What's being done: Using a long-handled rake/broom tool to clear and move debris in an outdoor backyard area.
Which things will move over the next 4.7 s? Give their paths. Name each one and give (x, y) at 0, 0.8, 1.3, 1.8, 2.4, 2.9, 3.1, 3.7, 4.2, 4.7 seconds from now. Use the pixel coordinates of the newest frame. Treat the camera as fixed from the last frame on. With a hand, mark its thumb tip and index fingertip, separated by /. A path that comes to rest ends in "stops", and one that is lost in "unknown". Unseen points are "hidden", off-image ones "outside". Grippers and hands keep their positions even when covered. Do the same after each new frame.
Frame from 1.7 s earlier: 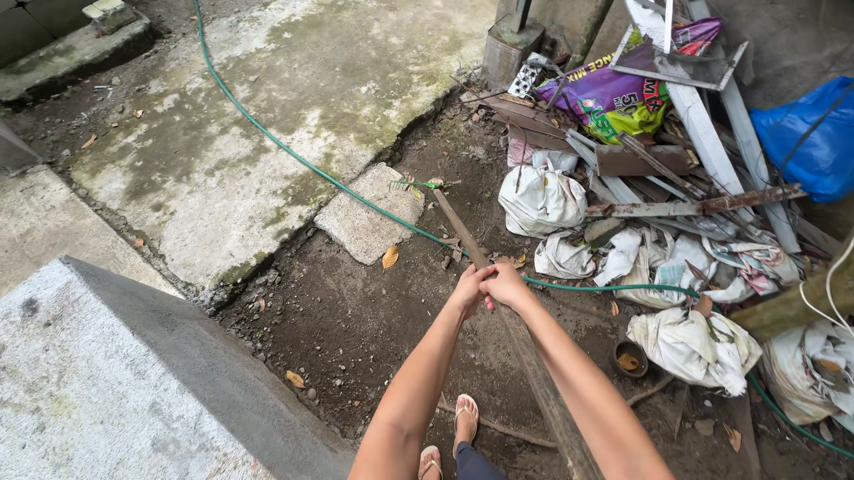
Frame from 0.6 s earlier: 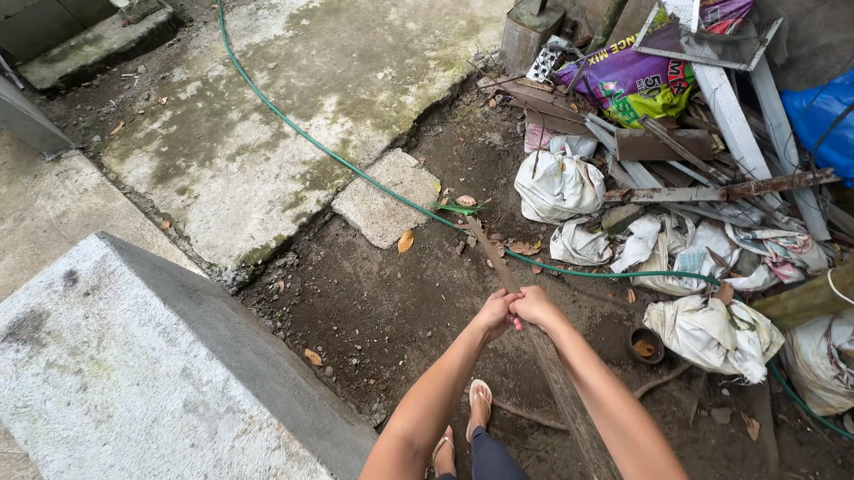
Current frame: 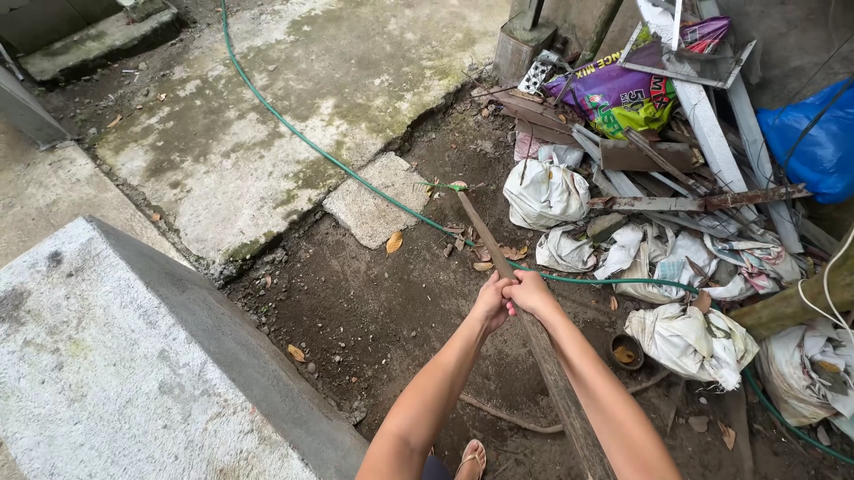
wooden-handled rake with green head: (530, 324) (506, 264) (533, 315) (568, 380) (510, 428) (554, 476) outside (599, 394) (595, 406) outside
pile of dry leaves: (467, 243) (467, 243) (467, 243) (467, 243) (467, 243) (467, 243) (467, 243) (467, 243) (498, 269) (481, 316)
left hand: (512, 279)/(513, 271) (498, 227)/(500, 227) (522, 275)/(523, 274) (545, 323)/(543, 322) (484, 375)/(491, 379) (514, 416)/(515, 416) (532, 418)/(525, 408) (583, 340)/(582, 333) (585, 358)/(589, 365) (586, 478)/outside
right hand: (503, 290)/(501, 283) (489, 241)/(487, 238) (515, 288)/(516, 285) (538, 344)/(532, 337) (477, 398)/(473, 384) (511, 448)/(507, 437) (523, 442)/(521, 430) (572, 349)/(562, 339) (574, 368)/(563, 361) outside/(561, 478)

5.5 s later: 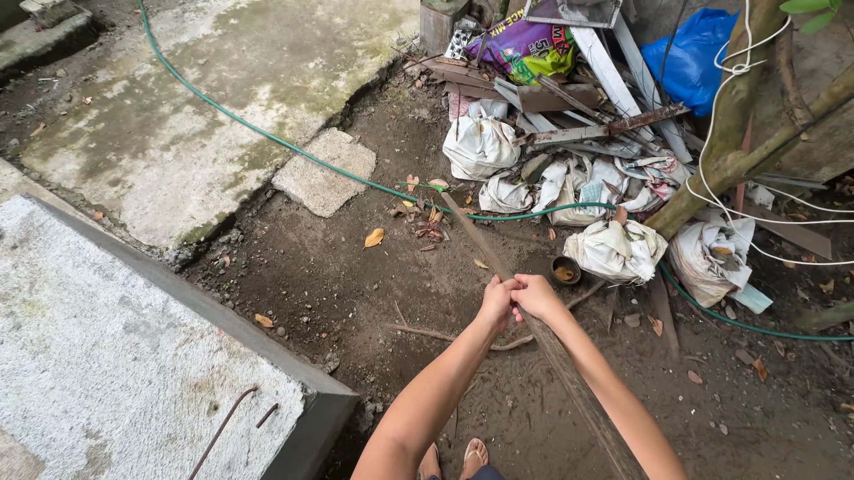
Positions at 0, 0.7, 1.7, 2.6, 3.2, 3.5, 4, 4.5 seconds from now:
wooden-handled rake with green head: (539, 331) (548, 300) (522, 298) (566, 302) (537, 298) (542, 298) (552, 298) (523, 285)
pile of dry leaves: (427, 227) (427, 227) (427, 227) (445, 229) (447, 210) stops
left hand: (519, 282)/(514, 278) (533, 250)/(539, 257) (497, 256)/(495, 255) (532, 260)/(538, 268) (531, 257)/(532, 258) (528, 256)/(521, 257) (534, 256)/(528, 252) (495, 238)/(488, 238)
right hand: (510, 293)/(506, 280) (527, 264)/(517, 268) (492, 268)/(484, 258) (528, 274)/(517, 273) (521, 267)/(513, 269) (520, 268)/(510, 270) (527, 271)/(519, 254) (488, 253)/(478, 242)

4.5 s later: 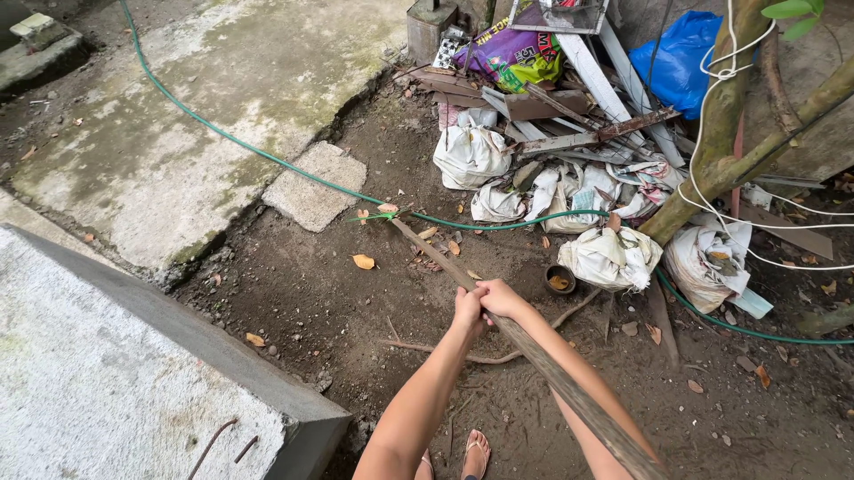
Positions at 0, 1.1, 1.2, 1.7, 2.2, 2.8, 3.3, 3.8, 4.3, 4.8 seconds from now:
wooden-handled rake with green head: (516, 335) (526, 420) (530, 422) (538, 403) (581, 431) (599, 417) (546, 380) (560, 409) (600, 427) (500, 346)
pile of dry leaves: (430, 252) (421, 291) (431, 290) (431, 290) (455, 290) (444, 295) (444, 295) (444, 295) (437, 328) (423, 307)
left hand: (485, 285)/(477, 284) (492, 358)/(499, 368) (499, 363)/(503, 369) (521, 348)/(518, 349) (559, 379)/(559, 389) (585, 358)/(577, 356) (539, 335)/(541, 339) (542, 356)/(546, 362) (544, 357)/(556, 365) (461, 298)/(467, 297)
right hand: (479, 300)/(467, 286) (487, 378)/(481, 384) (494, 379)/(488, 381) (511, 361)/(501, 353) (550, 393)/(540, 397) (575, 372)/(563, 345) (527, 347)/(521, 341) (535, 386)/(534, 379) (555, 406)/(554, 398) (457, 324)/(453, 318)

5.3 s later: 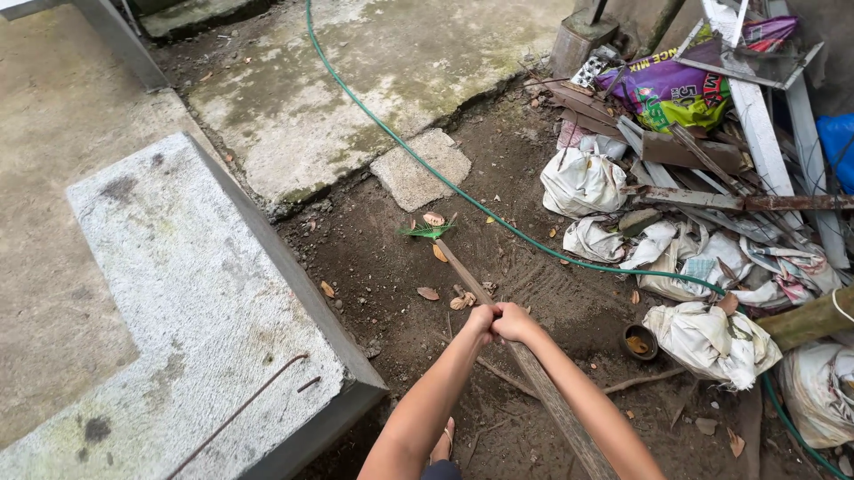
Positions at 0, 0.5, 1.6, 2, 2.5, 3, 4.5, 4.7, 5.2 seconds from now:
wooden-handled rake with green head: (519, 353) (586, 435) (436, 359) (442, 356) (560, 408) outside (464, 366) (464, 364) (521, 415)
pile of dry leaves: (460, 297) (460, 297) (460, 297) (460, 297) (460, 297) (521, 367) (491, 303) stops
left hand: (501, 304)/(509, 306) (551, 373)/(565, 370) (408, 315)/(403, 305) (413, 319)/(412, 316) (504, 369)/(508, 361) (642, 429)/(638, 423) (430, 324)/(426, 316) (427, 325)/(424, 318) (480, 372)/(479, 364)
right hand: (494, 329)/(487, 316) (553, 418)/(544, 392) (401, 331)/(402, 306) (412, 336)/(401, 320) (509, 400)/(490, 382) outside/(630, 449) (425, 342)/(426, 333) (426, 345)/(432, 335) (482, 398)/(480, 382)

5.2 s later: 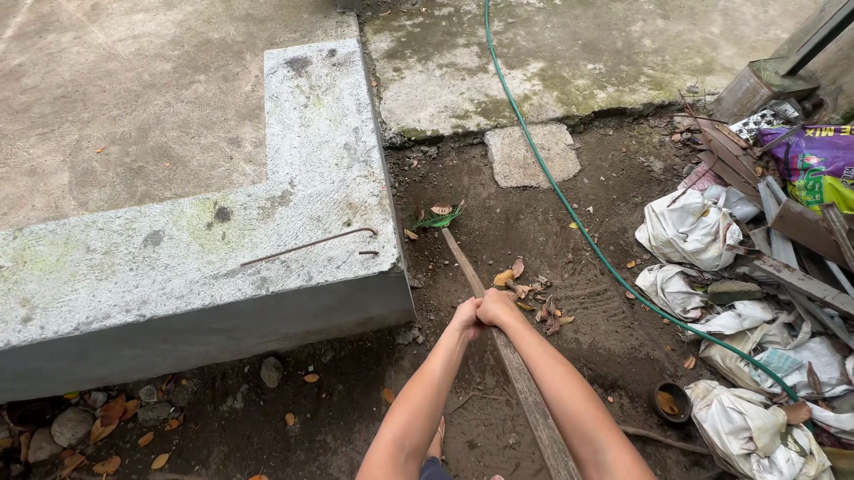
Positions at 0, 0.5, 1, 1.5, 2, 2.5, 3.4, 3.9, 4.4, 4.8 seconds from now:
wooden-handled rake with green head: (506, 345) (588, 469) outside outside outside outside outside outside outside outside
pile of dry leaves: (532, 297) (532, 297) (532, 297) (548, 338) (511, 397) outside (496, 392) (496, 392) (449, 468) outside
left hand: (488, 295)/(491, 291) (561, 397)/(573, 397) (623, 451)/(616, 432) (582, 455)/(575, 436) outside outside outside outside outside outside
right hand: (480, 314)/(485, 305) (558, 426)/(560, 411) (608, 458)/(611, 445) (567, 454)/(564, 445) outside outside outside outside outside outside

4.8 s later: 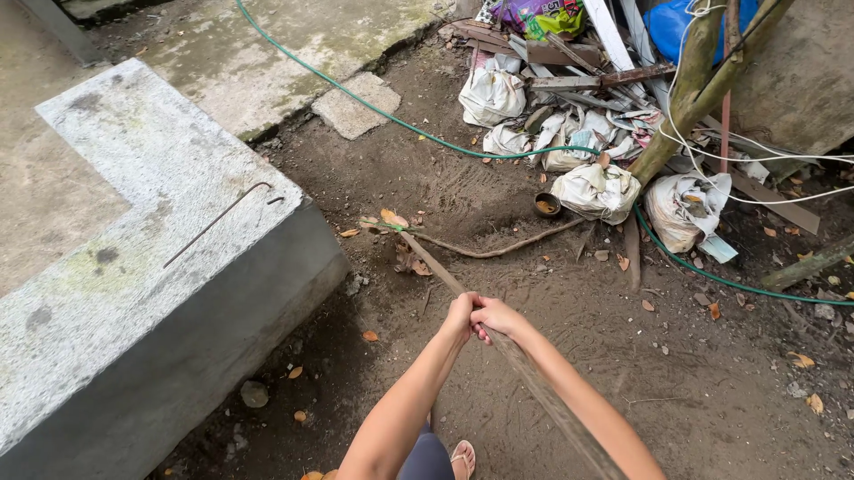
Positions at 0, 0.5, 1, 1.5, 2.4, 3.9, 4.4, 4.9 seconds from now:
wooden-handled rake with green head: (508, 349) (476, 297) (435, 251) (459, 279) (522, 329) (545, 299) (619, 295) (561, 263)
pile of dry leaves: (407, 252) (398, 236) (398, 236) (403, 237) (421, 260) (428, 251) (438, 256) (438, 256)
left hand: (477, 296)/(485, 304) (446, 253)/(456, 258) (416, 216)/(422, 218) (439, 243)/(446, 247) (496, 294)/(493, 292) (513, 270)/(520, 266) (569, 263)/(561, 261) (537, 226)/(529, 219)
right hand: (470, 320)/(464, 307) (441, 272)/(439, 266) (413, 230)/(408, 227) (436, 264)/(432, 257) (492, 311)/(484, 289) (508, 286)/(505, 265) (572, 283)/(552, 258) (527, 240)/(516, 232)

